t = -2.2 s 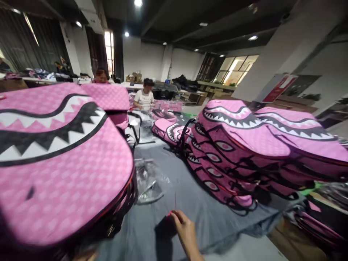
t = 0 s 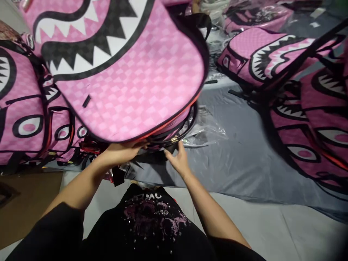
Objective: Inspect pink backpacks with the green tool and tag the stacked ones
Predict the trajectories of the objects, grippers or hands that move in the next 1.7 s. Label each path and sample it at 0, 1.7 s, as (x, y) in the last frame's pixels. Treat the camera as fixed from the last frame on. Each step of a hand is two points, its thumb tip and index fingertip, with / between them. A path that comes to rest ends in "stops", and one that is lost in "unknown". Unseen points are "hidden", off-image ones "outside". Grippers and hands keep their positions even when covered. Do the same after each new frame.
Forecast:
dark red hang tag with barcode: (118, 174) (151, 174)
left hand: (141, 146)/(141, 144) (156, 154)/(155, 152)
right hand: (166, 150)/(174, 136) (160, 151)/(161, 149)

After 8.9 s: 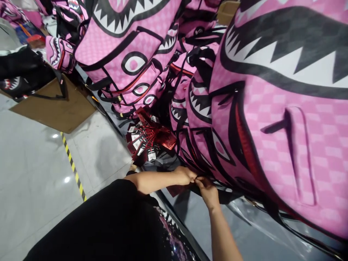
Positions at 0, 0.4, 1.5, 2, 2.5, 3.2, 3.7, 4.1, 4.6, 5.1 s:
dark red hang tag with barcode: (177, 189) (177, 189) (182, 173) (182, 173) (182, 173) hidden hidden hidden hidden hidden
dark red hang tag with barcode: hidden hidden hidden hidden (161, 156) (181, 178) (181, 180) (177, 178) (182, 183) (180, 184)
left hand: (198, 182)/(195, 181) (198, 183)/(195, 180) (152, 133)/(152, 132) (154, 132)/(154, 132) (157, 129)/(159, 128) (186, 169)/(188, 169) (198, 172)/(198, 175) (189, 182)/(204, 174) (194, 177)/(196, 180) (199, 176)/(200, 178)
right hand: (197, 179)/(198, 180) (197, 179)/(197, 180) (157, 138)/(155, 136) (159, 138)/(157, 138) (171, 145)/(168, 145) (203, 171)/(211, 175) unknown

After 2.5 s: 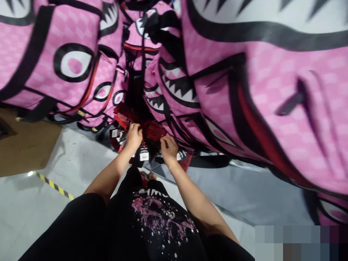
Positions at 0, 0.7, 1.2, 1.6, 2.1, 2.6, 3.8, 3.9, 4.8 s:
dark red hang tag with barcode: (159, 156) (177, 163) (176, 164) (170, 165) (177, 168) stops
left hand: (142, 130)/(143, 127) (187, 158)/(188, 157) (197, 154)/(197, 155) (195, 169)/(204, 154) (196, 162)/(198, 162) (201, 158)/(201, 159) (195, 160)/(195, 161) (195, 160)/(195, 161) (201, 163)/(200, 161)
right hand: (163, 141)/(160, 141) (202, 152)/(208, 151) unknown

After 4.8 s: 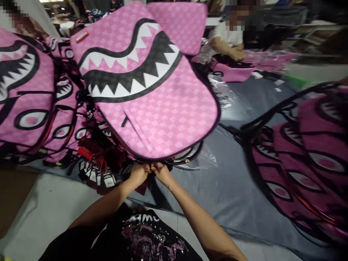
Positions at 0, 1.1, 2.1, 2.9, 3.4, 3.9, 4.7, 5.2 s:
dark red hang tag with barcode: (143, 186) (146, 189) (155, 177) (155, 177) (155, 177) hidden hidden hidden
dark red hang tag with barcode: hidden hidden hidden hidden (122, 174) (145, 178) (147, 181) (165, 177)
left hand: (149, 171)/(150, 170) (148, 171)/(149, 170) (102, 156)/(105, 155) (104, 155)/(107, 153) (108, 152)/(110, 150) (141, 167)/(144, 169) (160, 171)/(163, 165) (149, 171)/(157, 165)
right hand: (153, 167)/(152, 167) (148, 167)/(153, 167) (109, 154)/(109, 156) (110, 158)/(112, 160) (128, 164)/(127, 166) (157, 167)/(159, 164) (175, 164)/(174, 166) (176, 164)/(177, 166)

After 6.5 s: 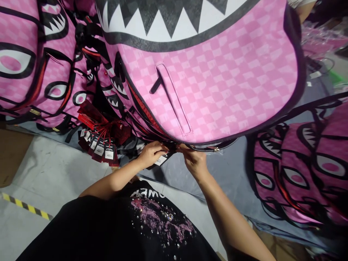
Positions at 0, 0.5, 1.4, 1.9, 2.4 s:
right hand: (183, 149)/(175, 148) (179, 148)/(173, 149) (174, 152)/(170, 152) (172, 151)/(171, 151) (172, 150)/(171, 150)

